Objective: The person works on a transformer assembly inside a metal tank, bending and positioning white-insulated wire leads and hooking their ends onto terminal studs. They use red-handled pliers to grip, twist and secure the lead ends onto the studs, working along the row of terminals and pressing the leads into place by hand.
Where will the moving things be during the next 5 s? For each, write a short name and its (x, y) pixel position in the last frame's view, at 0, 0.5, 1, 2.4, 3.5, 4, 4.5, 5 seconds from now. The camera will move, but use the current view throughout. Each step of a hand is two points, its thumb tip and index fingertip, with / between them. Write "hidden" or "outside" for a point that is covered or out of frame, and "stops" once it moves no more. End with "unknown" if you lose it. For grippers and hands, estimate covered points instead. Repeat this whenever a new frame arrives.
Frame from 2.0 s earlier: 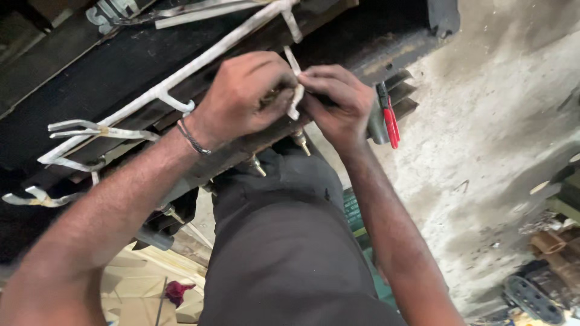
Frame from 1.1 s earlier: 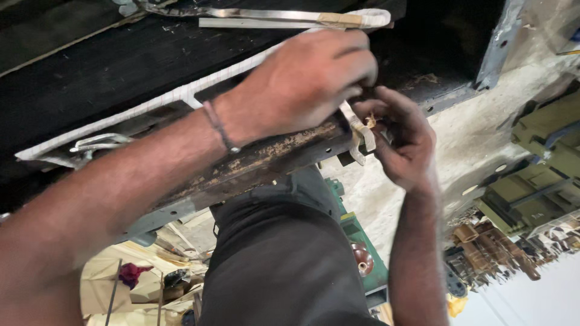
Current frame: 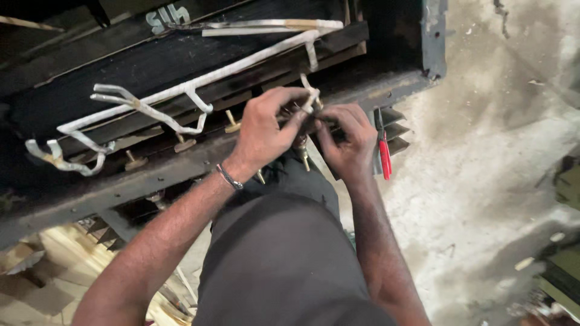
white insulated lead with forked end: (312, 96) (336, 107) (346, 99) (347, 78) (333, 79) (332, 83) (349, 96) (341, 91)
left hand: (302, 114)/(305, 93) (328, 118)/(332, 106) (326, 112)/(331, 98) (352, 77)/(333, 87) (329, 88)/(321, 82) (322, 94)/(318, 85) (328, 106)/(333, 93) (329, 101)/(322, 94)
right hand: (320, 121)/(323, 112) (343, 107)/(352, 94) (407, 119)/(412, 114) (357, 92)/(352, 82) (339, 87)/(348, 76) (346, 83)/(354, 76) (353, 106)/(363, 91) (353, 95)/(357, 84)

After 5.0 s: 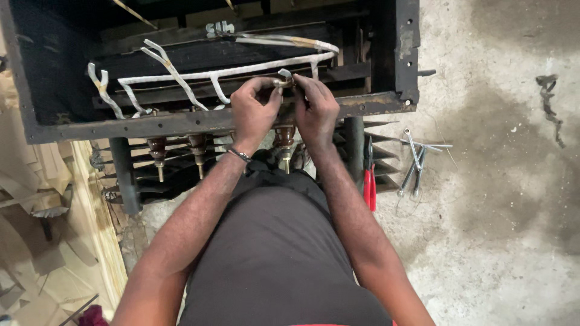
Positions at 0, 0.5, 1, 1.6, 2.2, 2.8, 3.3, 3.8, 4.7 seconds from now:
red-handled pliers: (370, 176) (370, 176) (370, 176) (370, 176) (370, 176) (370, 176) (370, 176) (370, 176) (367, 163)
white insulated lead with forked end: (287, 81) (285, 82) (281, 81) (267, 65) (271, 65) (274, 66) (263, 52) (273, 71) (289, 74)
left hand: (279, 89)/(276, 83) (278, 89)/(273, 86) (272, 87)/(270, 79) (258, 73)/(258, 66) (260, 67)/(267, 49) (256, 66)/(264, 46) (254, 62)/(248, 34) (265, 72)/(263, 65) (284, 84)/(283, 66)
right hand: (297, 88)/(296, 75) (295, 90)/(294, 76) (289, 88)/(290, 75) (268, 77)/(272, 67) (274, 82)/(284, 68) (281, 84)/(287, 78) (269, 75)/(277, 57) (279, 79)/(276, 64) (365, 160)/(384, 153)

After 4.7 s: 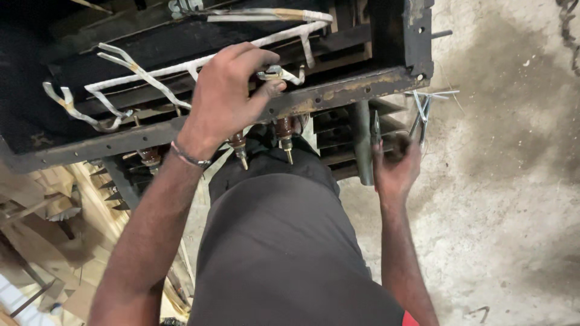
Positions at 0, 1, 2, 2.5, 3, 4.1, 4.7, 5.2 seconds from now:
red-handled pliers: (378, 145) (376, 172) (309, 104) (296, 85) (287, 82) (276, 65) (256, 89) (262, 80)
white insulated lead with forked end: (281, 75) hidden hidden (266, 4) (273, 9) outside (234, 33) (228, 65)
left hand: (277, 88)/(271, 65) outside outside unknown
right hand: (376, 146)/(398, 137) (381, 185)/(365, 185) (318, 75)/(297, 95) (304, 60)/(282, 73) (290, 59)/(270, 70) (285, 34)/(258, 48) (231, 85)/(226, 81) (228, 92)/(238, 74)

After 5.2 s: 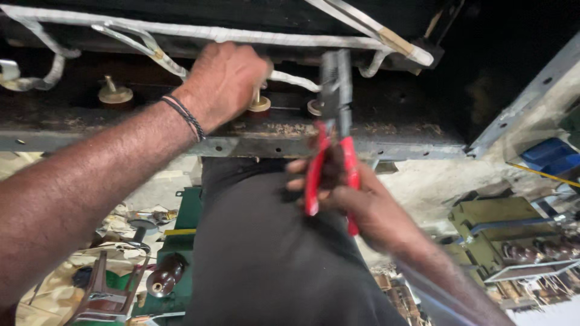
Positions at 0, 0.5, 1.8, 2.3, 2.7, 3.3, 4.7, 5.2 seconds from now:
red-handled pliers: (335, 140) (360, 121) (407, 222) (368, 218) (356, 198) (355, 196) (358, 177) (358, 177)
white insulated lead with forked end: (281, 77) (274, 77) (270, 80) (265, 80) (262, 78) (270, 80) (316, 65) (313, 82)
left hand: (253, 82)/(249, 80) (243, 72)/(245, 70) (236, 84)/(247, 72) (235, 84)/(243, 69) (232, 85)/(240, 67) (234, 83)/(249, 73) (307, 75)/(299, 81) (321, 81)/(303, 93)
right hand: (329, 197)/(318, 137) (379, 143)/(377, 120) (398, 212)/(410, 211) (361, 212)/(371, 211) (352, 201)/(360, 203) (345, 200)/(365, 197) (304, 78)/(307, 72) (301, 85)/(303, 71)

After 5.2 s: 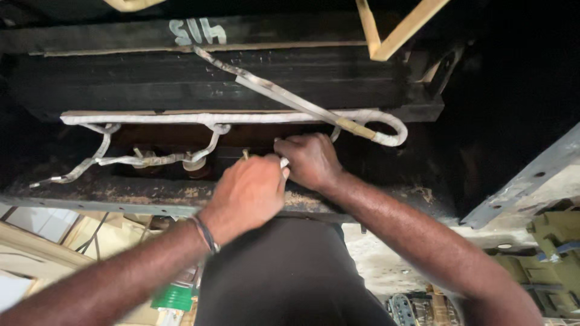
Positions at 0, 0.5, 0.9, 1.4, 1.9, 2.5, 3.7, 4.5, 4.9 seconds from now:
white insulated lead with forked end: (285, 162) (278, 150) (275, 143) (270, 144) (238, 155) (240, 147) (246, 149) (242, 160) (246, 159)
left hand: (283, 171)/(270, 178) (266, 159)/(256, 153) (259, 154)/(257, 140) (263, 156)/(255, 140) (230, 162)/(227, 149) (226, 158)/(226, 136) (237, 157)/(240, 151) (230, 171)/(233, 167) (231, 165)/(236, 159)
right hand: (278, 160)/(279, 147) (283, 148)/(277, 141) (277, 152)/(277, 137) (290, 153)/(282, 142) (243, 159)/(245, 148) (250, 152)/(242, 139) (261, 155)/(259, 144) (266, 161)/(242, 148) (267, 163)/(250, 156)

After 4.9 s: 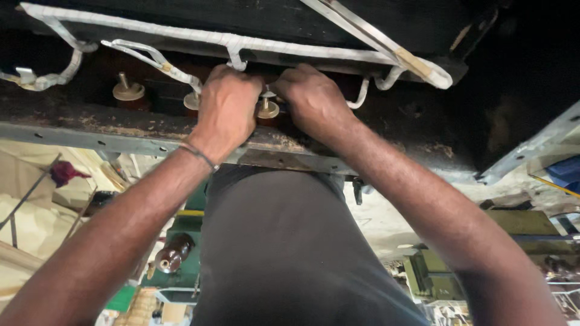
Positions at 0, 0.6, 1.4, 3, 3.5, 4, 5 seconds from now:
white insulated lead with forked end: (268, 92) (267, 92) (264, 85) hidden hidden (295, 85) (284, 94)
white insulated lead with forked end: (167, 67) (167, 67) (167, 67) (167, 67) (167, 67) (167, 67) (180, 51)
left hand: (248, 98)/(255, 92) (253, 93)/(252, 88) (273, 75)/(244, 65) (283, 140)/(305, 94) (283, 167)/(280, 119) (293, 112)/(266, 91) (186, 70)/(186, 35)
right hand: (293, 99)/(275, 88) (286, 99)/(281, 96) (261, 107)/(273, 95) (279, 96)/(290, 84) (279, 107)/(289, 90) (288, 77)/(312, 81) (322, 75)/(322, 67)

